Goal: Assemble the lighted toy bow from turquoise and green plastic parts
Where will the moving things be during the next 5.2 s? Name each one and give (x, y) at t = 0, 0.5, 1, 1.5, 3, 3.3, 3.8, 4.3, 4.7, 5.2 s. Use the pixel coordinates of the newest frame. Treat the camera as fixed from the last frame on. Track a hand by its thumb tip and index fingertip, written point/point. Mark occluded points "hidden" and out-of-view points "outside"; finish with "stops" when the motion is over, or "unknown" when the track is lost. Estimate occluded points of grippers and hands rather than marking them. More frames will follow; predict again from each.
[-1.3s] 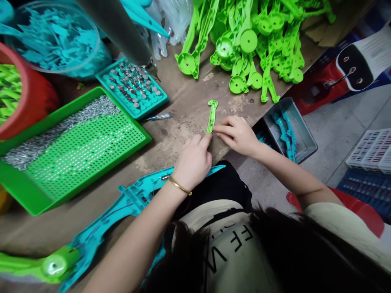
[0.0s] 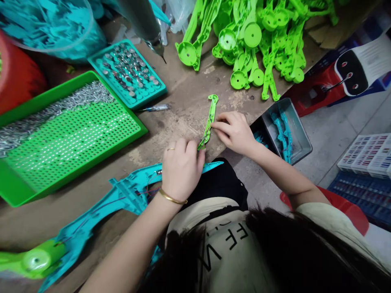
green plastic bow limb half: (209, 124) (208, 127) (208, 126) (206, 128) (202, 133) (202, 133) (203, 133) (202, 134) (204, 133) (203, 137)
turquoise bow body with green limb attached: (119, 195) (119, 195) (119, 195) (119, 195) (106, 198) (106, 198) (102, 201) (99, 202) (91, 213) (88, 213)
left hand: (202, 149)/(198, 143) (201, 157)/(197, 155) (194, 155)/(195, 157) (192, 167)/(194, 162) (168, 166)/(174, 161) (168, 165)/(174, 162) (167, 164)/(174, 162) (158, 174)/(169, 165) (153, 173)/(172, 166) (153, 174)/(173, 170)
right hand: (216, 131)/(210, 126) (205, 148)/(203, 145) (200, 148)/(198, 142) (199, 148)/(201, 143) (187, 172)/(183, 162) (185, 165)/(182, 159) (182, 159)/(182, 156) (184, 158)/(177, 156) (187, 159)/(181, 157) (178, 171)/(175, 168)

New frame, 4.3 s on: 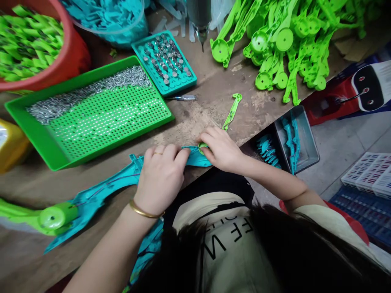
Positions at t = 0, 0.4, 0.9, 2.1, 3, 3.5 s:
turquoise bow body with green limb attached: (131, 174) (123, 183) (121, 183) (115, 188) (133, 179) (131, 179)
translucent plastic blade insert: hidden hidden hidden hidden (238, 124) (231, 128)
left hand: (180, 159)/(188, 152) (175, 158)/(190, 154) (175, 158)/(191, 158) (185, 168)/(188, 158) (227, 166)/(207, 139) (227, 166)/(208, 139)
right hand: (203, 148)/(197, 145) (207, 148)/(200, 146) (197, 159)/(193, 156) (214, 17)/(209, 19) (237, 122)/(240, 119) (223, 129)/(232, 128)

